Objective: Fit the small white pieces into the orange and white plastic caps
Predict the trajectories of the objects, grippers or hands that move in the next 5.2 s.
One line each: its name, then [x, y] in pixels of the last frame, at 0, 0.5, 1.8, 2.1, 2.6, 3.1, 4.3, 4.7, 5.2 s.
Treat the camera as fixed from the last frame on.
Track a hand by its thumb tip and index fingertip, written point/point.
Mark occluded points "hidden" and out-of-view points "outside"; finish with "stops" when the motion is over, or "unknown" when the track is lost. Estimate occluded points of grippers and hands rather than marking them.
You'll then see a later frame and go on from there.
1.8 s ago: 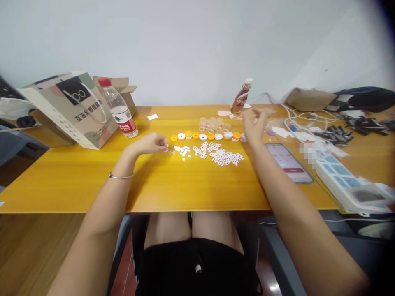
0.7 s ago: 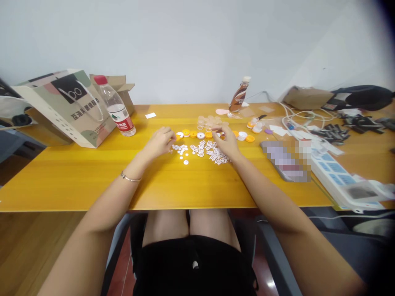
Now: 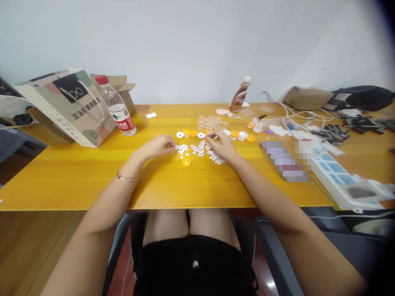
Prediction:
orange plastic cap: [186, 162] [186, 162] [188, 162] [189, 162] [189, 162] [189, 161] [188, 161] [189, 160] [194, 148]
left hand: [173, 149]/[174, 151] [168, 150]/[169, 153] [185, 161]/[184, 161] [187, 163]/[187, 162] [186, 162]/[187, 164] [187, 159]/[187, 161] [188, 161]/[186, 162] [188, 158]/[187, 158] [188, 148]/[188, 149]
right hand: [207, 138]/[207, 139] [204, 142]/[204, 145] [188, 167]/[188, 158] [188, 166]/[189, 158] [189, 165]/[190, 157] [189, 165]/[190, 161] [188, 165]/[189, 166] [190, 160]/[189, 160] [191, 151]/[193, 145]

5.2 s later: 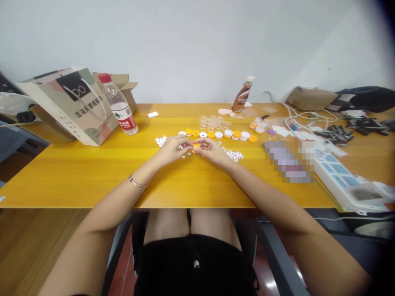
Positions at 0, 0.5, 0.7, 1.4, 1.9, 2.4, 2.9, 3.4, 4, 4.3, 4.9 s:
left hand: [190, 148]/[190, 148] [183, 158]/[185, 159] [181, 155]/[183, 158] [193, 148]/[196, 145] [194, 150]/[192, 148] [189, 149]/[188, 148] [189, 154]/[189, 156] [187, 148]/[189, 148] [192, 147]/[192, 147] [191, 148]/[191, 148] [194, 148]/[188, 147]

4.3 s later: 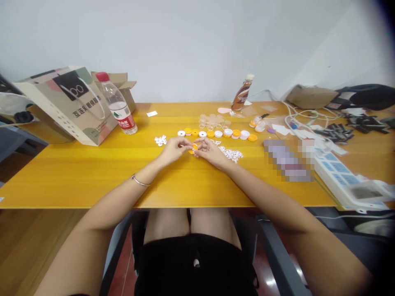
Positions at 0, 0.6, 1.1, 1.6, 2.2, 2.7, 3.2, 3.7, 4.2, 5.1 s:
orange plastic cap: [193, 149] [192, 150] [193, 147] [194, 147] [227, 122] [228, 122] [211, 132] [207, 136] [205, 137] [202, 141]
white plastic cap: [218, 134] [218, 134] [218, 134] [218, 134] [218, 134] [206, 136] [194, 137] [193, 135] [192, 137] [196, 140]
left hand: [191, 147]/[191, 148] [194, 148]/[187, 146] [192, 144]/[189, 142] [192, 145]/[190, 144] [209, 139]/[212, 139] [222, 134]/[222, 133] [195, 139]/[192, 137] [191, 133]/[193, 130] [193, 134]/[194, 134] [199, 145]/[200, 136]
right hand: [194, 152]/[196, 143] [192, 153]/[192, 145] [193, 152]/[193, 143] [194, 151]/[193, 142] [222, 124]/[229, 118] [224, 123]/[229, 117] [207, 134]/[212, 128] [202, 140]/[205, 132] [201, 141]/[205, 133] [197, 147]/[198, 138]

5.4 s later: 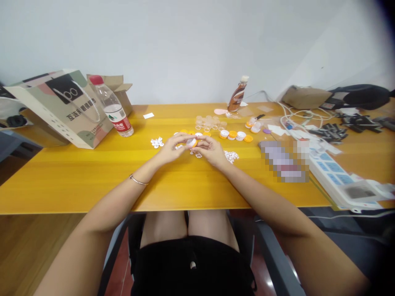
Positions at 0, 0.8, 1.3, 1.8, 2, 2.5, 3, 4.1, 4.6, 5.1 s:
white plastic cap: [191, 143] [189, 150] [192, 166] stops
small white patterned piece: hidden hidden hidden hidden hidden hidden [217, 142] [201, 145] [194, 146] [195, 146]
left hand: [193, 146]/[197, 138] [190, 154]/[194, 147] [193, 163]/[197, 158] [188, 154]/[194, 152] [188, 152]/[194, 151] [191, 154]/[194, 153] [188, 156]/[187, 157] [190, 145]/[191, 137] [194, 147]/[195, 143] [194, 147]/[197, 143]
right hand: [192, 149]/[195, 140] [193, 153]/[197, 143] [211, 135]/[214, 135] [218, 143]/[220, 144] [218, 142]/[221, 143] [216, 153]/[220, 149] [216, 144]/[216, 141] [198, 144]/[203, 141] [195, 147]/[197, 146] [195, 146]/[196, 147]

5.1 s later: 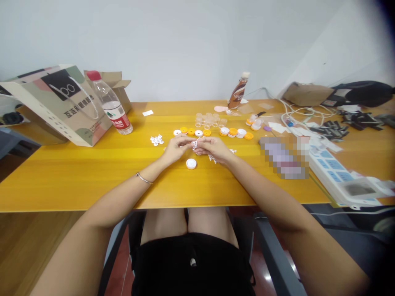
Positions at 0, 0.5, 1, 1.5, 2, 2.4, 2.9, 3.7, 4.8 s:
left hand: [194, 144]/[197, 140] [194, 145]/[195, 141] [195, 144]/[193, 143] [195, 142]/[195, 138] [198, 155]/[200, 153] [195, 148]/[194, 149] [192, 143]/[191, 143] [194, 143]/[191, 144] [196, 144]/[195, 143]
right hand: [194, 143]/[196, 145] [194, 146]/[196, 144] [193, 148]/[196, 146] [197, 145]/[200, 142] [200, 138]/[203, 134] [199, 139]/[203, 136] [197, 142]/[197, 138] [193, 146]/[193, 142] [192, 146]/[197, 140]

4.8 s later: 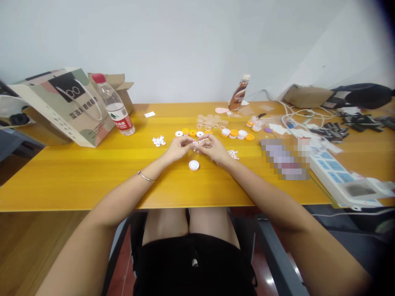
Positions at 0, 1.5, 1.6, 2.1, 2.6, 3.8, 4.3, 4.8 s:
white plastic cap: [194, 165] [198, 155] stops
small white patterned piece: [196, 144] [198, 154] stops
clear plastic cap: hidden hidden hidden hidden hidden [220, 124] [200, 139] [198, 148]
left hand: [198, 145]/[196, 144] [199, 154]/[197, 155] [199, 154]/[197, 154] [197, 155]/[196, 152] [197, 155]/[197, 152] [197, 155]/[198, 153] [197, 144]/[196, 138] [198, 152]/[196, 146]
right hand: [194, 147]/[199, 141] [195, 161]/[196, 157] [195, 161]/[196, 156] [226, 132]/[226, 130] [227, 134]/[227, 133] [219, 122]/[220, 123] [196, 148]/[200, 130] [195, 164]/[199, 149]

